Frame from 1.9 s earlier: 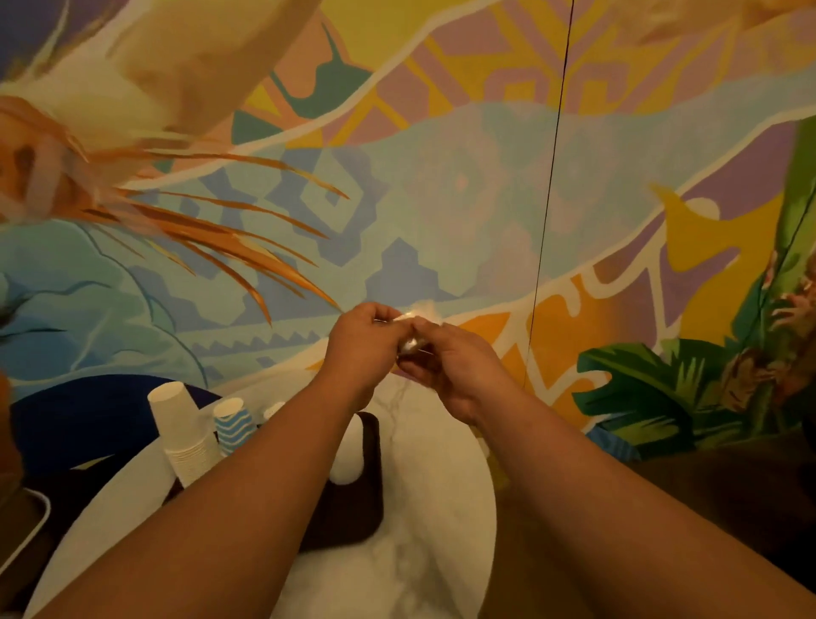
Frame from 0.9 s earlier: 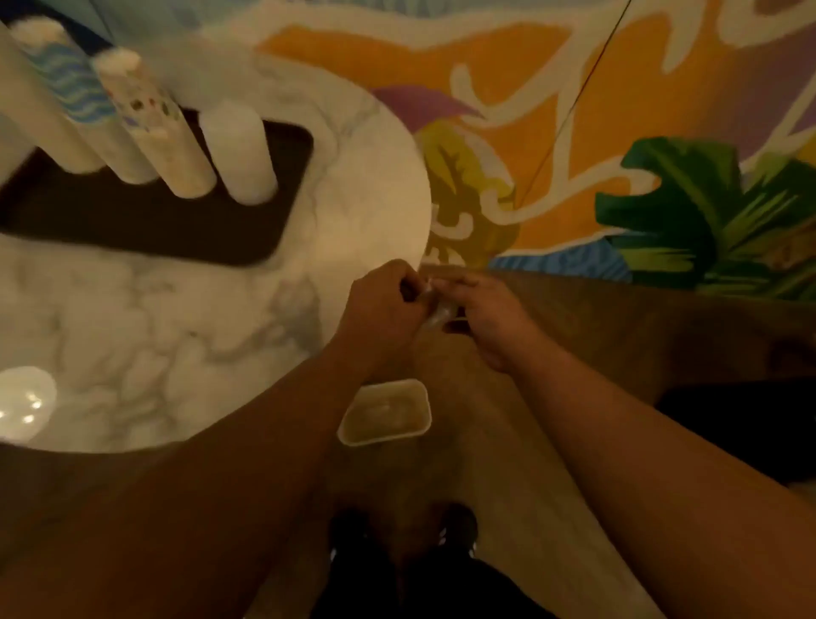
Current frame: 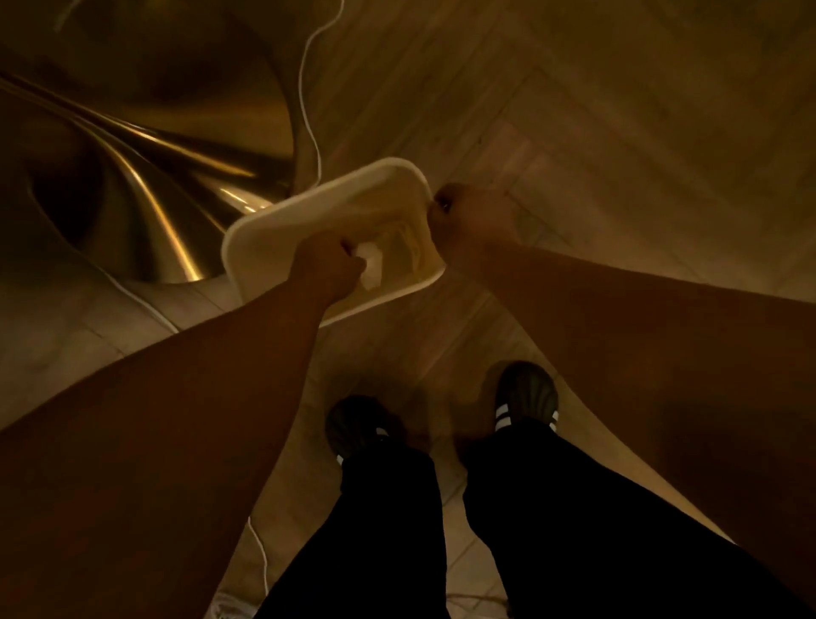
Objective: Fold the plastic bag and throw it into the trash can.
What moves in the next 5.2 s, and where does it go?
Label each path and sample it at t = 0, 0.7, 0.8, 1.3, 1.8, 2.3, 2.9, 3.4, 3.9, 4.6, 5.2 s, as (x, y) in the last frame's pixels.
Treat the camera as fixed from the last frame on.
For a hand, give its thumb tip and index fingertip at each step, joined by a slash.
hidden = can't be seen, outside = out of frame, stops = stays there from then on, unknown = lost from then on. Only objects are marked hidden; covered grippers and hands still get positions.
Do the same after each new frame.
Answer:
left hand: (364, 261)/(353, 253) (363, 242)/(348, 241) (336, 236)/(319, 231) unknown
right hand: (437, 197)/(432, 206) (449, 146)/(454, 164) (455, 79)/(458, 114) unknown

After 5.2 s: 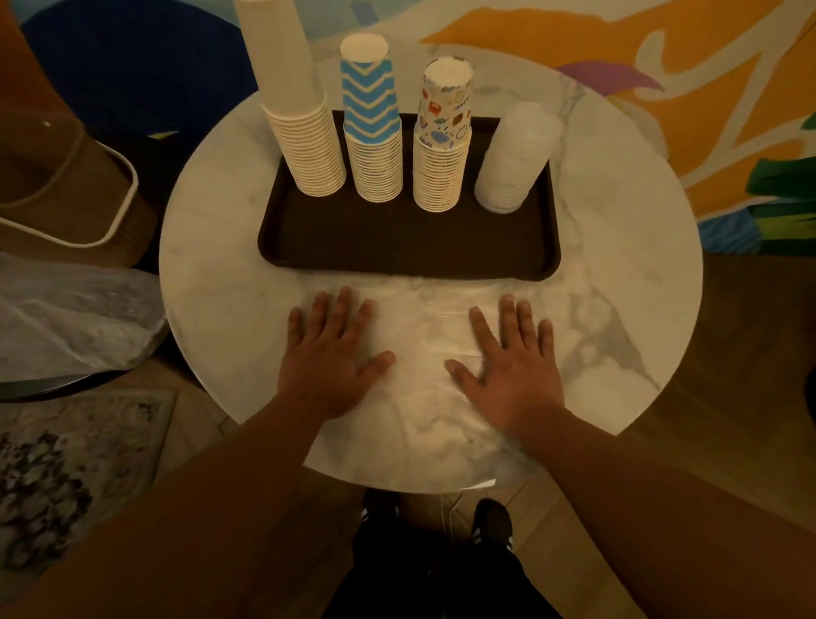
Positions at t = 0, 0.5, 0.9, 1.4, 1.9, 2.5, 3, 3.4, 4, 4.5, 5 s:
clear plastic bag: (421, 355) (408, 355) (428, 355) (431, 376) (424, 332) (421, 328) (430, 334) (421, 336) (416, 335) (419, 321) (418, 324)
left hand: (388, 353)/(366, 297) (494, 348)/(495, 308) (403, 346)/(387, 296) (373, 454)/(372, 409) (330, 355)/(335, 347) (301, 313)/(292, 297) (427, 369)/(415, 318) (407, 349)/(381, 297) (362, 357)/(345, 312) (331, 337)/(337, 335) (353, 304)/(347, 304)
right hand: (452, 358)/(476, 304) (462, 387)/(479, 326) (458, 392)/(497, 310) (494, 490)/(482, 394) (526, 315)/(524, 342) (539, 306)/(553, 297) (482, 351)/(493, 302) (483, 351)/(495, 303) (483, 354)/(493, 304) (515, 343)/(519, 345) (497, 318)/(502, 302)

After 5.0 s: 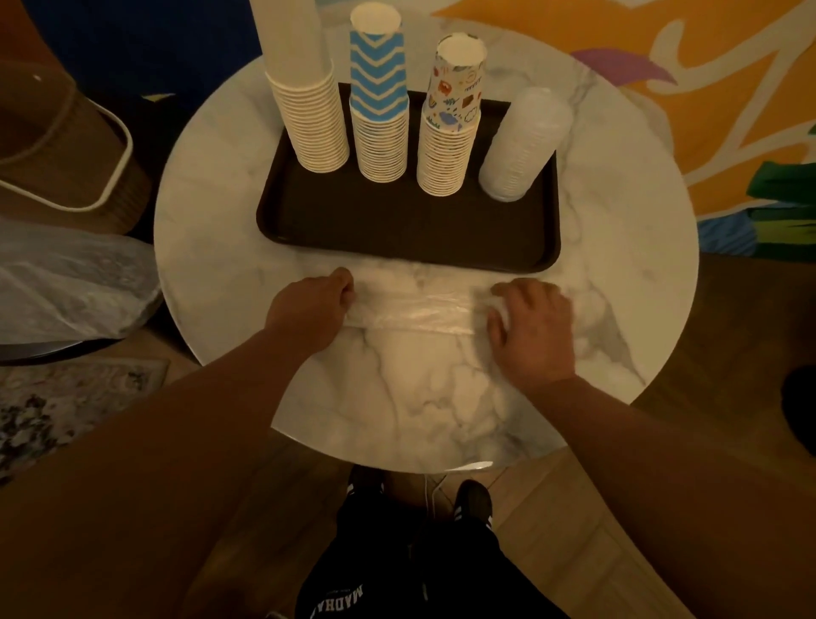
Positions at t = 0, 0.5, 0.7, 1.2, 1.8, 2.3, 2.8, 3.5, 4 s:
clear plastic bag: (414, 308) (404, 309) (401, 309) (406, 313) (415, 312) (452, 325) (429, 254) outside hidden
left hand: (351, 284)/(345, 284) (339, 279)/(330, 274) (466, 350)/(460, 304) (343, 335)/(318, 288) (326, 325)/(317, 318) (410, 324)/(399, 307) (492, 227)/(490, 188) unknown
right hand: (494, 306)/(499, 290) (476, 336)/(473, 299) (477, 336)/(474, 301) (479, 333)/(497, 290) (512, 335)/(509, 330) (518, 346)/(511, 336) (504, 224)/(491, 177) unknown

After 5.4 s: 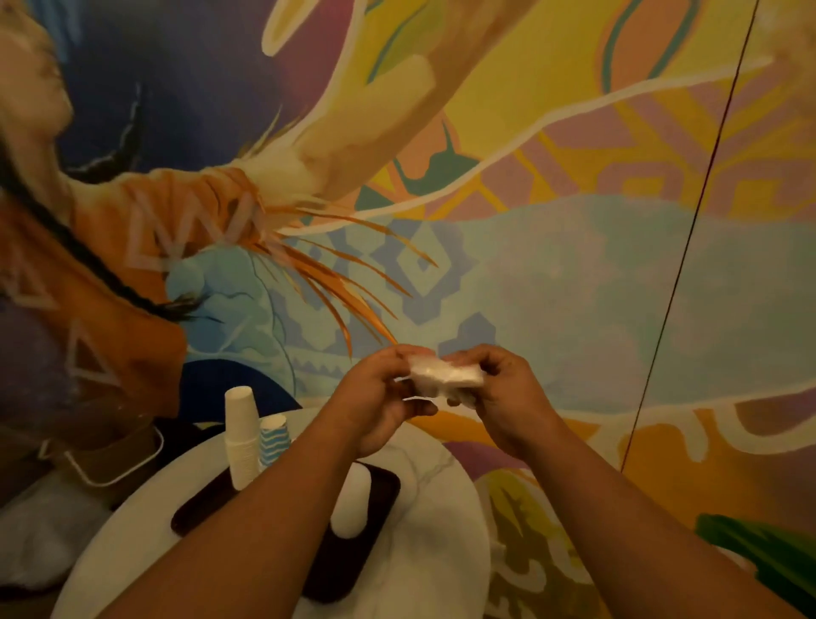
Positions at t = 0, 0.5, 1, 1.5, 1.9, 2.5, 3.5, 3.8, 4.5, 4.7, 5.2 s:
clear plastic bag: (445, 376) (424, 367) (403, 382) (469, 461) outside outside hidden hidden hidden hidden hidden
left hand: (421, 362)/(437, 364) (416, 370)/(414, 358) (382, 370)/(395, 359) (463, 457)/(462, 451) outside outside outside outside (177, 607)/(170, 611) (106, 587)/(99, 591) (4, 579)/(7, 579)
right hand: (455, 384)/(447, 372) (443, 368)/(439, 359) (406, 382)/(394, 375) (461, 466)/(470, 456) outside outside outside outside outside/(210, 613) outside/(143, 599) (18, 555)/(15, 562)

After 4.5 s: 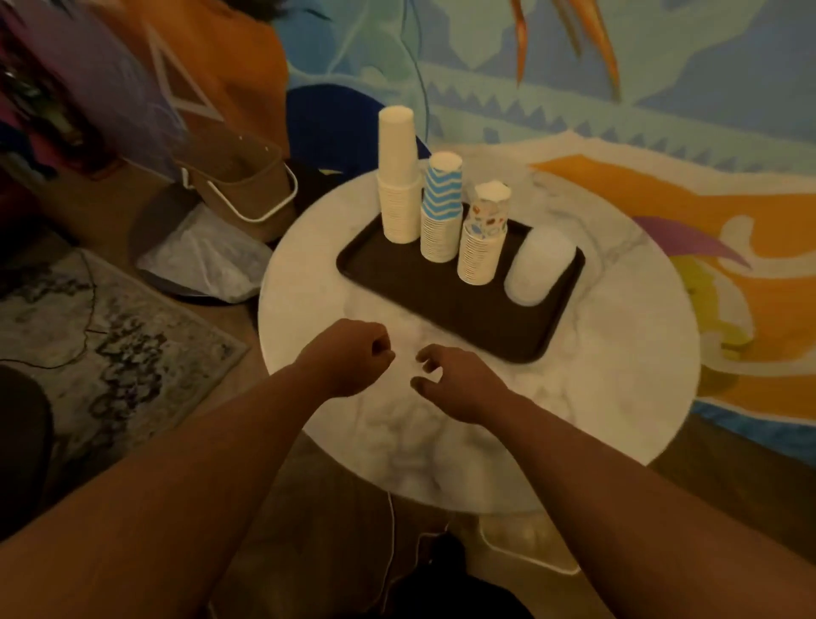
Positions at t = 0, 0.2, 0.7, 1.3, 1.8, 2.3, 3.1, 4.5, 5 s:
clear plastic bag: (208, 257) (208, 257) (208, 257) (210, 251) (205, 274) (349, 364) (387, 382) (394, 380) (385, 376)
left hand: (391, 351)/(382, 351) (312, 320)/(306, 322) (209, 293)/(210, 292) (220, 290)/(222, 293) (233, 322)/(221, 328) (332, 360)/(341, 321) (325, 336)/(302, 327) (405, 381)/(420, 345) (360, 345)/(363, 308)
right hand: (409, 379)/(416, 357) (338, 350)/(346, 334) (212, 275)/(212, 281) (269, 286)/(277, 293) (271, 230)/(270, 231) (443, 307)/(442, 316) (460, 425)/(466, 416) (434, 389)/(465, 367) (434, 393)/(469, 368)

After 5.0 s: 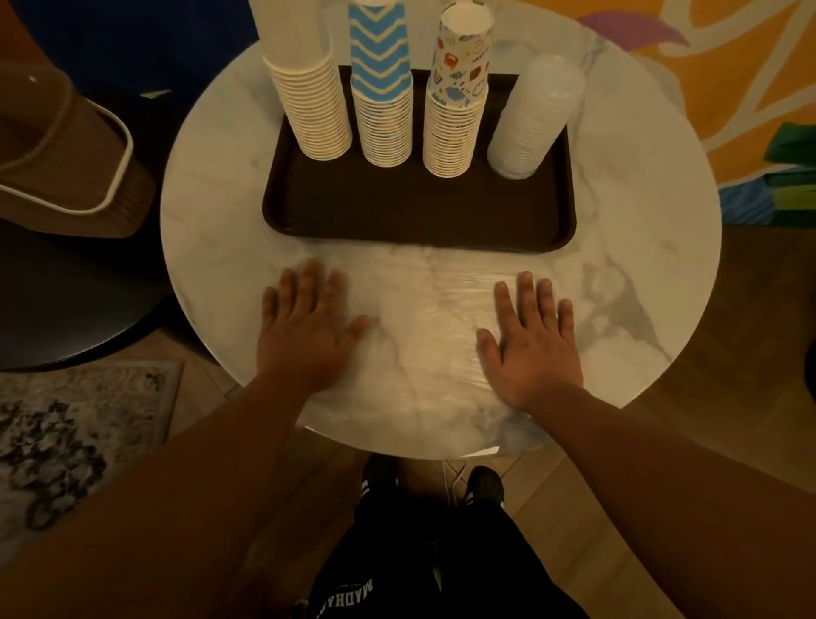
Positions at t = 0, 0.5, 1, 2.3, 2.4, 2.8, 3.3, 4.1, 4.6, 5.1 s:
clear plastic bag: (418, 338) (425, 343) (425, 304) (434, 291) (424, 298) (422, 300) (435, 301) (426, 300) (434, 301) (441, 305)
left hand: (364, 316)/(338, 267) (356, 412)/(358, 378) (315, 289)/(325, 290) (448, 300)/(444, 282) (478, 324)/(476, 294) (332, 312)/(324, 266) (353, 321)/(348, 314) (329, 266)/(316, 267) (497, 333)/(481, 282) (352, 326)/(350, 294)
right hand: (484, 329)/(505, 280) (497, 407)/(499, 371) (525, 294)/(530, 312) (490, 324)/(482, 287) (494, 336)/(490, 296) (499, 331)/(501, 285) (539, 340)/(538, 333) (512, 330)/(514, 295) (515, 331)/(515, 295) (527, 336)/(525, 295)

